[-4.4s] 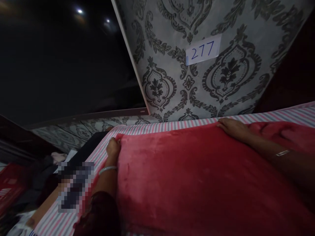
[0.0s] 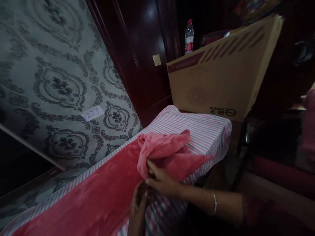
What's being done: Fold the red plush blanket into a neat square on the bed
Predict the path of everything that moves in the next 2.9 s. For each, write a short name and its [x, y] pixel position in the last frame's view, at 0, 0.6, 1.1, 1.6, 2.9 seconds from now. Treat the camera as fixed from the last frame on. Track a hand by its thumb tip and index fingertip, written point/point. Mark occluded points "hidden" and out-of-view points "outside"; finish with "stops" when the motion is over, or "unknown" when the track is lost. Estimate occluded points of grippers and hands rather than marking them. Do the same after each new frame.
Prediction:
red plush blanket: [125, 177] [126, 183] [123, 186] [125, 187] [130, 186]

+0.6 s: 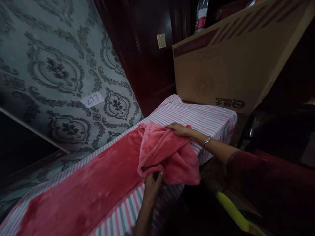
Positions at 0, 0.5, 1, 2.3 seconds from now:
right hand: [174, 131]/[166, 128] [171, 142]/[169, 141] [190, 162]/[182, 157] [198, 164]/[188, 160]

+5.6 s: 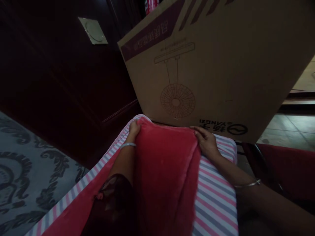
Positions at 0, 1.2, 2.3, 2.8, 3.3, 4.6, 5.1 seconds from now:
red plush blanket: [153, 193] outside outside outside outside [112, 231] [118, 225]
left hand: [140, 124]/[139, 123] [162, 230]/[166, 216] outside unknown
right hand: [194, 132]/[189, 129] [198, 133]/[193, 129] [205, 135]/[200, 129] unknown

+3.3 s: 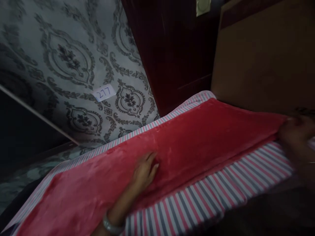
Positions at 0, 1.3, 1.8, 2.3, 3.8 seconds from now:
red plush blanket: [160, 157] [172, 147] [174, 149] [162, 151] [162, 151]
right hand: [284, 118]/[283, 114] [212, 101]/[214, 98] [213, 99]/[214, 97] [208, 108]/[206, 104] [210, 149]/[208, 139]

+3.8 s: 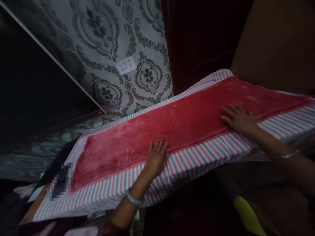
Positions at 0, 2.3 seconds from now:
dark smartphone: [61, 181] [58, 188]
left hand: [166, 157]/[167, 144] [50, 183]/[49, 182]

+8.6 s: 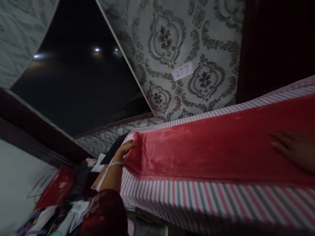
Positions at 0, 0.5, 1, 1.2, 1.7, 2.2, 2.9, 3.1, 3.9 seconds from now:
red plush blanket: hidden hidden [279, 139] [279, 139] [264, 137] [270, 141] [261, 142] [267, 139] [278, 137]

